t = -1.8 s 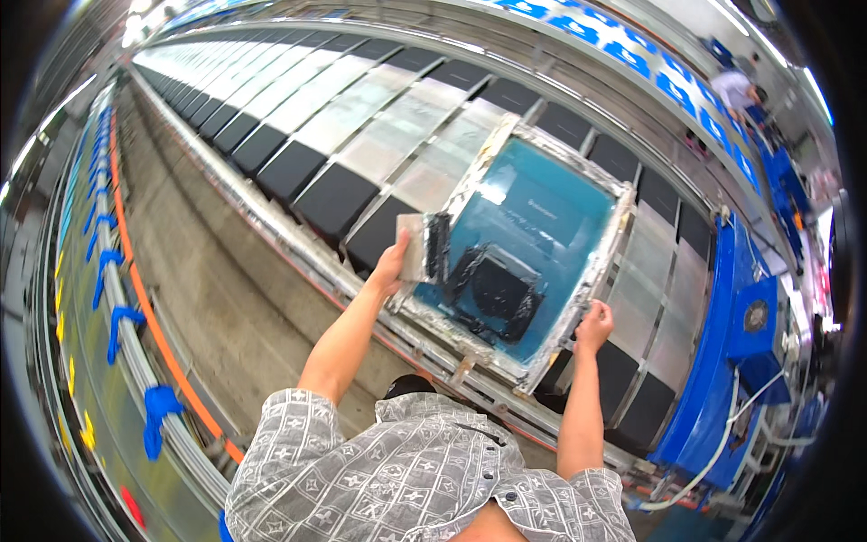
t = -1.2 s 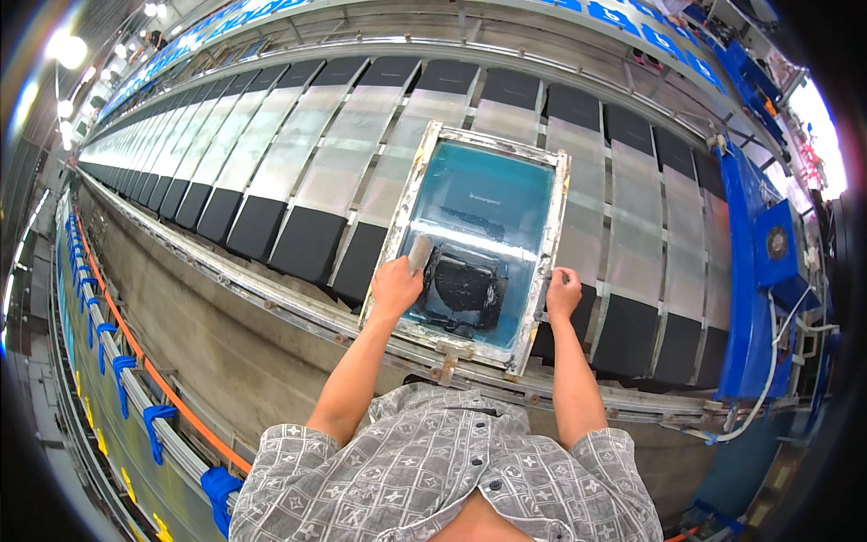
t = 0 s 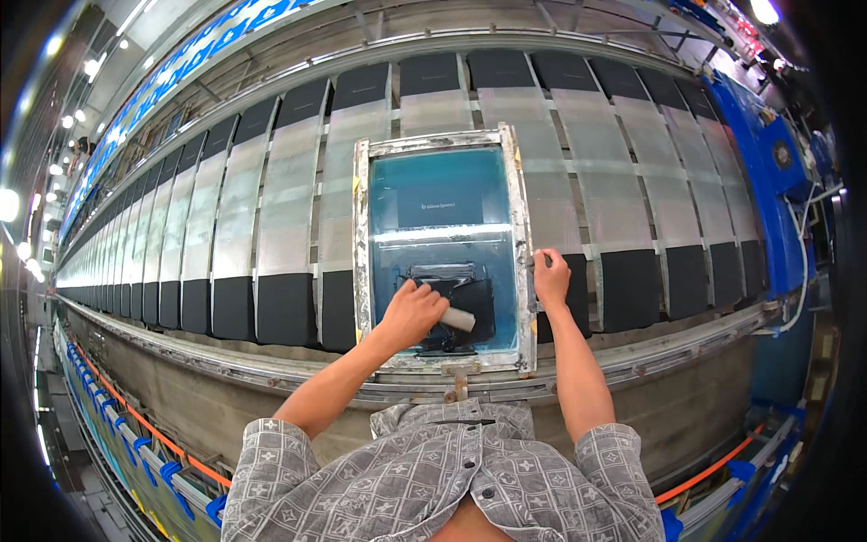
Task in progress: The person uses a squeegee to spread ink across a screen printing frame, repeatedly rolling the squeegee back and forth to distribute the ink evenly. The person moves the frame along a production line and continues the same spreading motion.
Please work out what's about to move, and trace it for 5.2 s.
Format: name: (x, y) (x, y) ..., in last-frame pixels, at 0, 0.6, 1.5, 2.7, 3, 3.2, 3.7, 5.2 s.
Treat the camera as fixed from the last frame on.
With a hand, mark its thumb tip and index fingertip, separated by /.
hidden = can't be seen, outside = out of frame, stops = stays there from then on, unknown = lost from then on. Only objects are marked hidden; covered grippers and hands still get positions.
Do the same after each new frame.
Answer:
metal screen printing frame with teal mesh: (442, 244) (443, 247) (441, 248) (372, 254) (356, 254) (356, 254) (364, 252) (296, 259)
ink-stained squeegee: (448, 316) (446, 288) (454, 312) (369, 320) (360, 269) (362, 280) (365, 279) (295, 292)
left hand: (433, 315)/(439, 311) (427, 297)/(434, 284) (440, 318)/(437, 308) (355, 327)/(355, 315) (351, 280)/(349, 270) (351, 287)/(352, 282) (350, 290)/(353, 279) (286, 299)/(286, 295)
right hand: (538, 249)/(540, 252) (530, 251)/(537, 250) (515, 271)/(526, 258) (454, 252)/(464, 256) (367, 272)/(376, 261) (377, 285)/(376, 277) (450, 251)/(460, 250) (305, 301)/(304, 290)

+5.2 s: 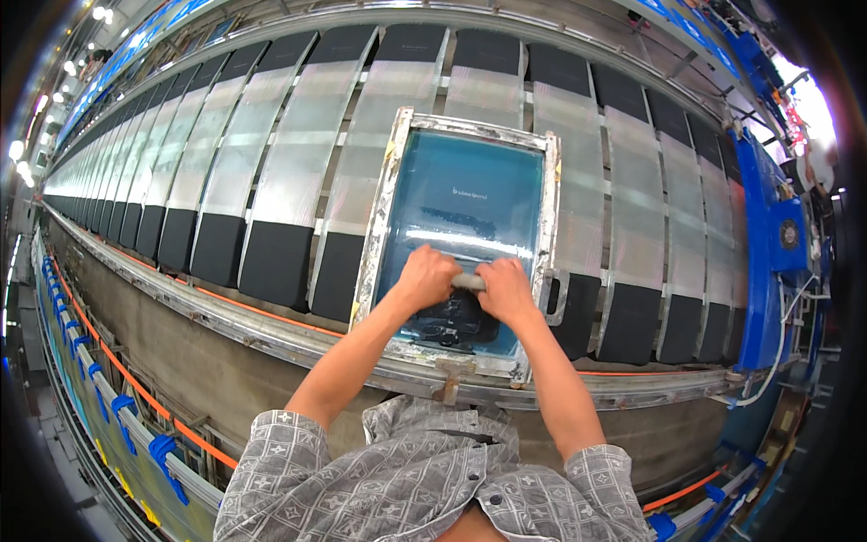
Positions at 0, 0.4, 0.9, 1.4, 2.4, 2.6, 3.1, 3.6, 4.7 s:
metal screen printing frame with teal mesh: (462, 237) (462, 237) (422, 224) (380, 222) (368, 221) (379, 220) (357, 219) (588, 470) (675, 537)
ink-stained squeegee: (465, 280) (471, 269) (404, 314) (365, 304) (372, 255) (376, 248) (334, 309) (345, 355) (704, 505)
left hand: (448, 286)/(450, 281) (448, 279)/(453, 267) (379, 325)/(395, 309) (349, 308)/(353, 297) (355, 265)/(357, 251) (359, 257)/(364, 242) (324, 322)/(320, 304) (300, 351)/(314, 319) (712, 500)/(702, 500)
right hand: (479, 294)/(481, 281) (551, 265)/(561, 261) (520, 247)/(524, 253) (472, 245)/(479, 251) (457, 254)/(480, 254) (467, 260)/(482, 271) (461, 253)/(463, 272) (587, 520)/(581, 512) outside

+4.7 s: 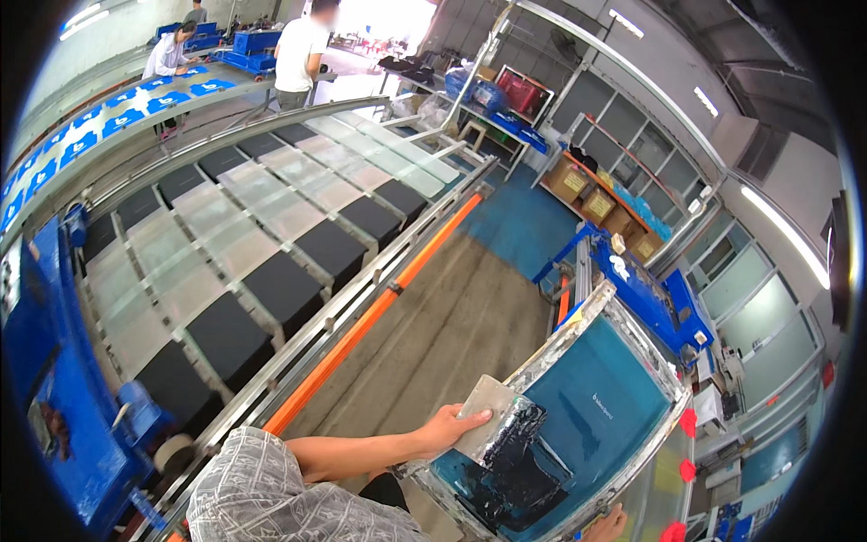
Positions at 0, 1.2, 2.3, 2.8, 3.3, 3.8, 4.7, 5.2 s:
metal screen printing frame with teal mesh: (569, 427) (383, 178) (380, 193) (376, 189) (384, 175) (384, 175) (356, 193) (349, 204)
ink-stained squeegee: (496, 420) (367, 198) (386, 217) (413, 204) (400, 194) (420, 206) (391, 225) (363, 212)
left hand: (490, 409)/(491, 416) (362, 197)/(361, 198) (392, 216)/(389, 226) (411, 211)/(409, 202) (400, 200)/(396, 196) (415, 213)/(413, 208) (392, 234)/(388, 222) (363, 219)/(359, 213)
right hand: (618, 502)/(621, 501) (422, 160)/(422, 163) (405, 177)/(404, 179) (406, 174)/(406, 177) (408, 174)/(404, 175) (424, 204)/(419, 199) (386, 183)/(388, 186) (383, 191)/(385, 194)

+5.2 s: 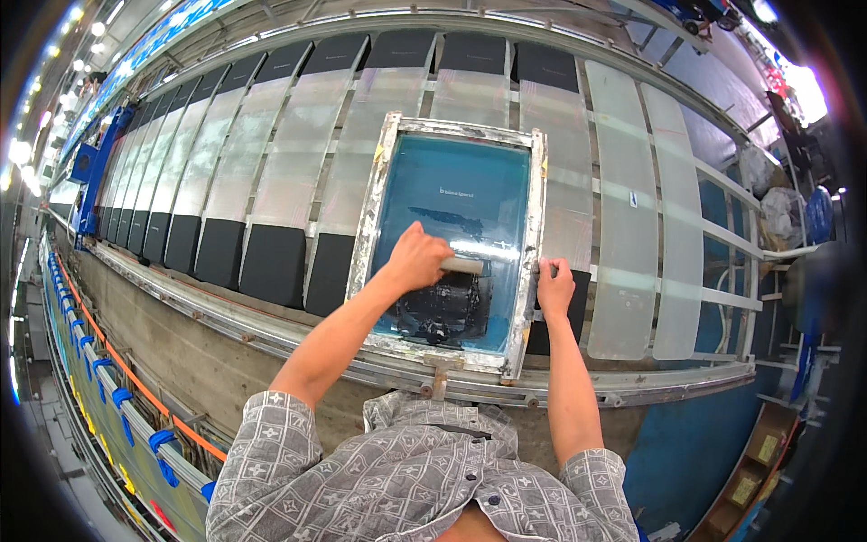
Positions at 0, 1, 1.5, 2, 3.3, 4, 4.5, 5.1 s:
metal screen printing frame with teal mesh: (451, 237) (446, 239) (358, 222) (358, 225) (281, 215) (285, 216) (288, 217) (235, 208)
ink-stained squeegee: (454, 266) (437, 318) (348, 308) (363, 242) (277, 290) (290, 235) (288, 241) (233, 277)
left hand: (438, 274)/(445, 262) (418, 326)/(438, 309) (337, 318)/(345, 304) (353, 251)/(355, 241) (269, 296)/(275, 286) (284, 243)/(284, 235) (277, 252)/(282, 240) (228, 285)/(232, 273)
right hand: (544, 259)/(549, 265) (550, 248)/(553, 252) (456, 242)/(461, 248) (456, 246)/(462, 251) (371, 227)/(379, 235) (368, 232)/(378, 237) (369, 230)/(379, 234) (305, 215)/(315, 221)

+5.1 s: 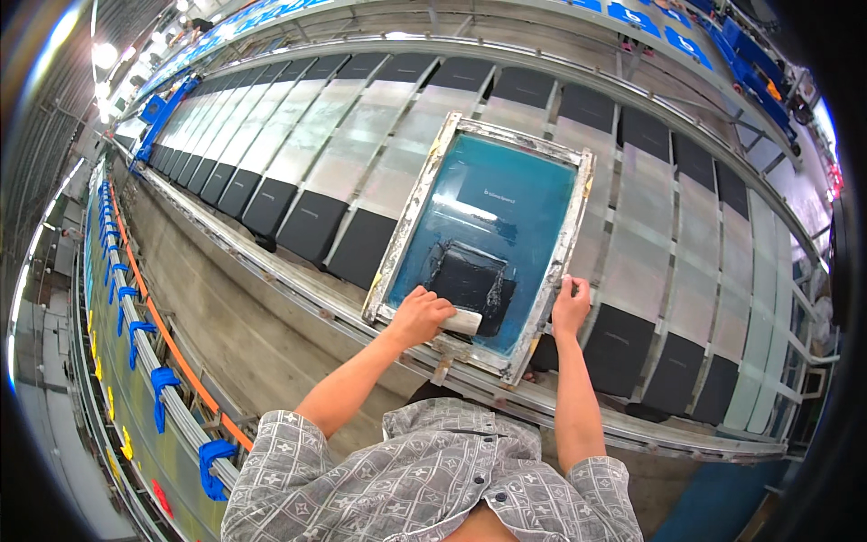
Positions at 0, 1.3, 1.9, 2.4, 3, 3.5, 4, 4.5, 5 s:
metal screen printing frame with teal mesh: (485, 240) (468, 247) (408, 217) (404, 221) (400, 218) (402, 213) (405, 194) (314, 167) (252, 155)
ink-stained squeegee: (454, 318) (461, 267) (374, 280) (382, 250) (378, 262) (389, 236) (358, 267) (273, 217) (228, 191)
left hand: (440, 326)/(456, 315) (446, 278)/(447, 268) (361, 287)/(374, 274) (371, 254)/(375, 246) (368, 264)/(372, 257) (378, 239)/(390, 230) (350, 273)/(353, 265) (270, 222)/(270, 220) (222, 199)/(226, 191)
right hand: (570, 276)/(571, 283) (550, 281)/(554, 286) (485, 245)/(488, 251) (476, 250)/(482, 256) (473, 248)/(477, 255) (476, 242)/(482, 247) (484, 204)/(490, 209) (345, 159)/(353, 162) (269, 137)/(276, 137)

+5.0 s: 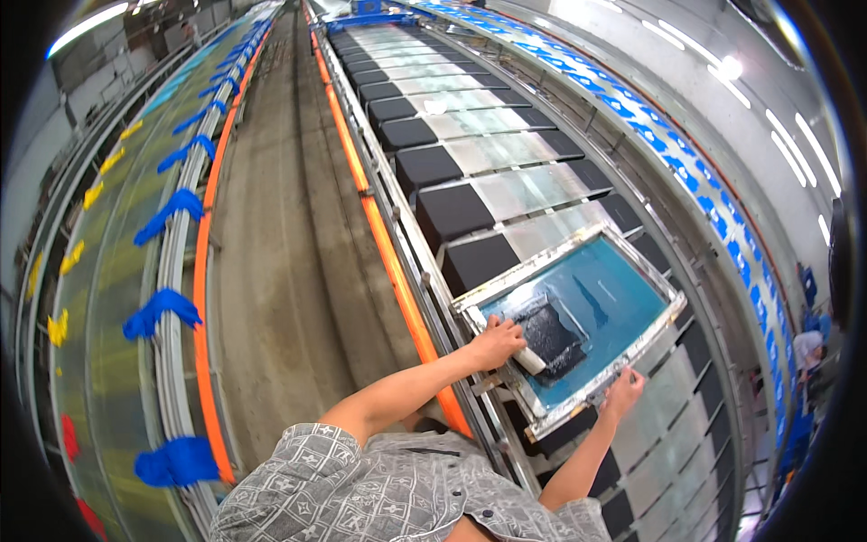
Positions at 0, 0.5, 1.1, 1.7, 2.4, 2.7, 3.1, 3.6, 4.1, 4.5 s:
metal screen printing frame with teal mesh: (572, 325) (518, 266) (522, 272) (516, 271) (518, 273) (517, 273) (516, 274) (502, 230) (487, 226) (486, 224)
ink-stained squeegee: (524, 354) (463, 280) (498, 307) (478, 242) (512, 273) (483, 287) (510, 273) (454, 247) (466, 224) (459, 231)
left hand: (502, 349)/(519, 347) (454, 271)/(462, 277) (501, 297)/(502, 307) (471, 248)/(465, 239) (503, 267)/(512, 266) (473, 281)/(484, 281) (500, 269)/(510, 270) (437, 244)/(459, 241) (458, 220)/(466, 218) (448, 225)/(454, 222)
right hand: (629, 364)/(629, 367) (554, 329)/(554, 332) (555, 331)/(555, 337) (552, 330)/(551, 336) (555, 334)/(552, 341) (554, 336)/(550, 343) (555, 335)/(552, 342) (537, 286)/(534, 293) (521, 280)/(519, 288) (521, 277)/(519, 285)

